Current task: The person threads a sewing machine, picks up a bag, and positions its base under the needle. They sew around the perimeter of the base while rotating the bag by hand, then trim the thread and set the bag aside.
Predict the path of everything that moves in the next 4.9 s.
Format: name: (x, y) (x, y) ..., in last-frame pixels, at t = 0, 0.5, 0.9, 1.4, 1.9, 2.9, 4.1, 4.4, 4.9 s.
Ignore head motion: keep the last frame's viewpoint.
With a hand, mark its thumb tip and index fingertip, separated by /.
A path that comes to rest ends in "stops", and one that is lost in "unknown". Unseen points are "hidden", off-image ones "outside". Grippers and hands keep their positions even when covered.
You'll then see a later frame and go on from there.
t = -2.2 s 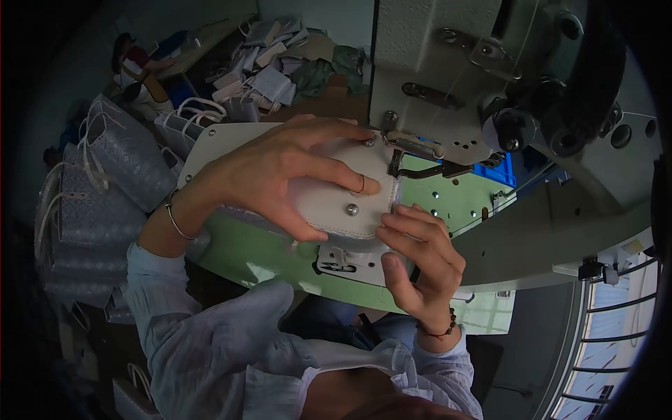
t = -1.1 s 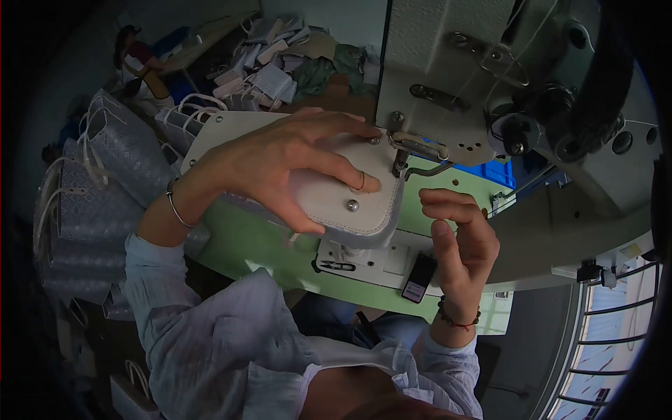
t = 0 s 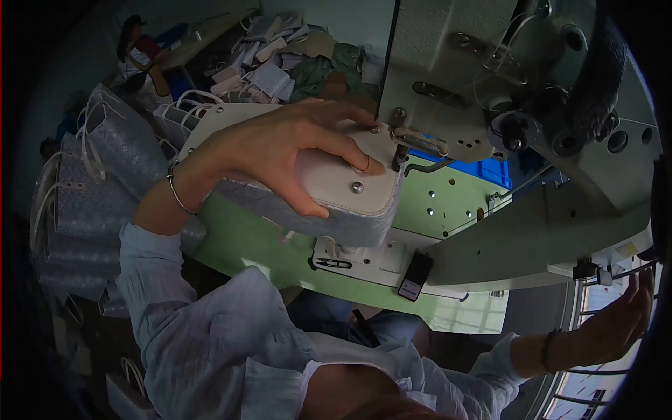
silver patterned tote bag with cream base: (299, 178) (300, 185) (297, 188) (310, 225) (335, 245) (342, 252) (185, 325) (189, 313) (314, 307)
black thread snips: (334, 262) (334, 262) (334, 262) (334, 262) hidden hidden (321, 229) (419, 225) (420, 292)
left hand: (312, 207)/(366, 170) (313, 207)/(367, 174) (318, 215)/(368, 176) (352, 261)/(376, 205) (373, 285)/(381, 229) (412, 247)/(370, 137) (164, 369)/(122, 307) (173, 355)/(140, 285) (333, 348)/(371, 317)

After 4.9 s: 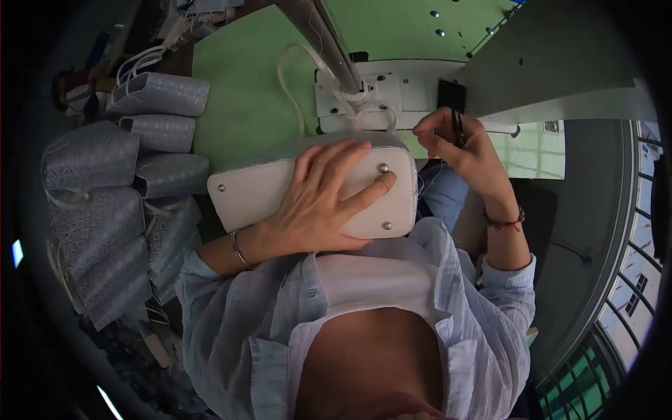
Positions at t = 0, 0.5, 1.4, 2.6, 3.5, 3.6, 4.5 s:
silver patterned tote bag with cream base: (313, 189) (315, 192) (316, 189) (343, 153) (95, 94) (96, 60) hidden
black thread snips: (458, 128) (436, 127) (443, 111) (462, 174) (402, 96) (402, 91) (351, 19)
left hand: (362, 235)/(393, 180) (360, 237)/(388, 180) (357, 236)/(386, 176) (164, 273)/(176, 181) unknown
right hand: (425, 137)/(422, 134) (414, 158)/(412, 152) (400, 133)/(406, 129) (441, 158)/(423, 127) (378, 87)/(372, 79) (373, 81)/(369, 72) (302, 9)/outside

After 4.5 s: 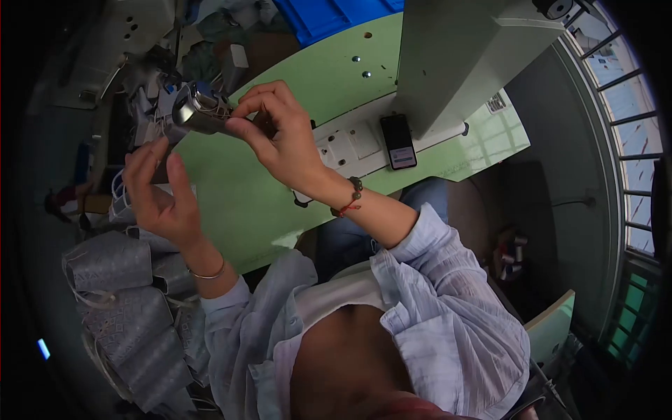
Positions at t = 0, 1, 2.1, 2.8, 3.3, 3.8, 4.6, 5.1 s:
silver patterned tote bag with cream base: (115, 267) (115, 267) (150, 279) (249, 236) (239, 276) (216, 235) (253, 121) (202, 153)
black thread snips: (265, 123) (342, 200) (366, 143) stops
left hand: (171, 154)/(161, 142) (290, 212)/(289, 199) (125, 319)/(113, 324) (198, 268)/(166, 242) (183, 254)/(165, 231) (193, 351)/(149, 312) (201, 214)/(131, 109) (195, 198)/(171, 108)
right hand: (232, 128)/(241, 117) (328, 205)/(315, 208) (294, 226)/(275, 214) (187, 216)/(181, 204) (224, 309)/(205, 265) (188, 195)/(191, 190) (324, 67)/(305, 77) (259, 78)/(257, 64)

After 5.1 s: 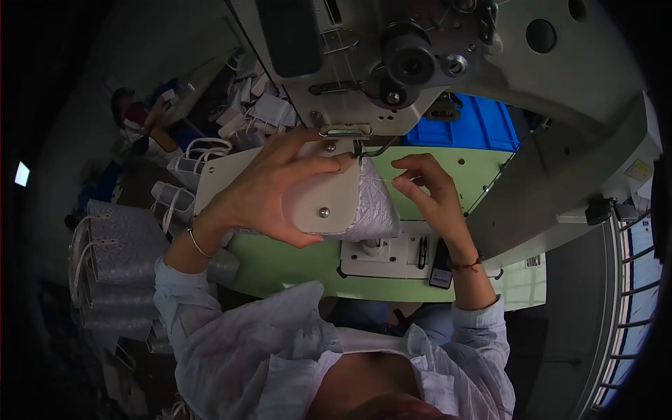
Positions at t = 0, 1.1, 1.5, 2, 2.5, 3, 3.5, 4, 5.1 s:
silver patterned tote bag with cream base: (310, 194) (300, 194) (276, 184) (262, 185) (266, 181) (270, 179) (279, 182) (280, 181) (290, 190)
left hand: (310, 235)/(340, 164) (306, 226)/(345, 150) (310, 219)/(339, 152) (303, 220)/(332, 159) (300, 220)/(330, 160) (305, 211)/(331, 156) (297, 208)/(332, 149) (294, 200)/(334, 146) (303, 192)/(338, 135)
right hand: (398, 180)/(399, 166) (365, 121)/(363, 104) (395, 152)/(390, 124) (378, 146)/(382, 135) (356, 212)/(370, 167) (356, 210)/(375, 168) (353, 202)/(372, 164) (341, 191)/(366, 146) (329, 178)/(348, 143)

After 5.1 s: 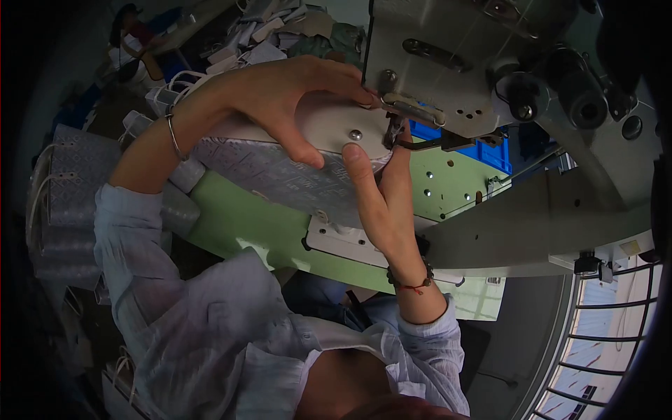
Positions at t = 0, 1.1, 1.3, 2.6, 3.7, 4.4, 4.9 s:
silver patterned tote bag with cream base: (294, 152) (278, 230) (289, 252) (302, 242) (313, 185) (319, 161) (328, 140)
left hand: (309, 158)/(370, 106) (305, 207)/(328, 112) (314, 215)/(321, 121) (280, 366)/(248, 316) (297, 303)/(256, 228) (312, 265)/(276, 183) (318, 233)/(288, 152)
right hand: (350, 152)/(374, 117) (370, 157)/(362, 117) (371, 169)/(365, 122) (373, 216)/(395, 149) (377, 216)/(394, 151) (343, 234)/(393, 151) (324, 204)/(393, 139)

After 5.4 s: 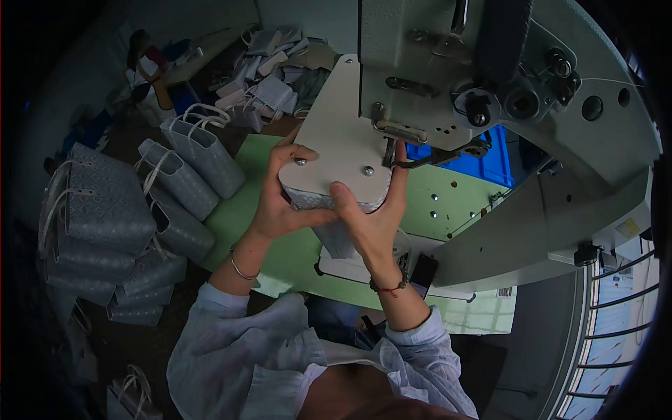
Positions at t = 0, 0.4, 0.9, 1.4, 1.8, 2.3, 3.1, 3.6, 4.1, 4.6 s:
silver patterned tote bag with cream base: (338, 152) (341, 166) (335, 167) (311, 187) (304, 184) (303, 182) (305, 172) (296, 191) (297, 235) (309, 267)
left hand: (332, 216)/(305, 153) (323, 187)/(369, 114) (341, 217)/(386, 149) (316, 239)/(369, 140) (298, 224)/(358, 144) (298, 205)/(356, 134) (308, 183)/(354, 120) (313, 193)/(362, 125) (325, 212)/(336, 135) (314, 238)/(306, 160)
right hand: (335, 188)/(399, 139) (339, 169)/(392, 127) (347, 176)/(362, 145) (364, 179)/(359, 140) (374, 196)/(365, 143) (371, 207)/(383, 139) (350, 178)/(375, 129) (354, 171)/(366, 137) (363, 185)/(359, 142) (356, 222)/(394, 168)

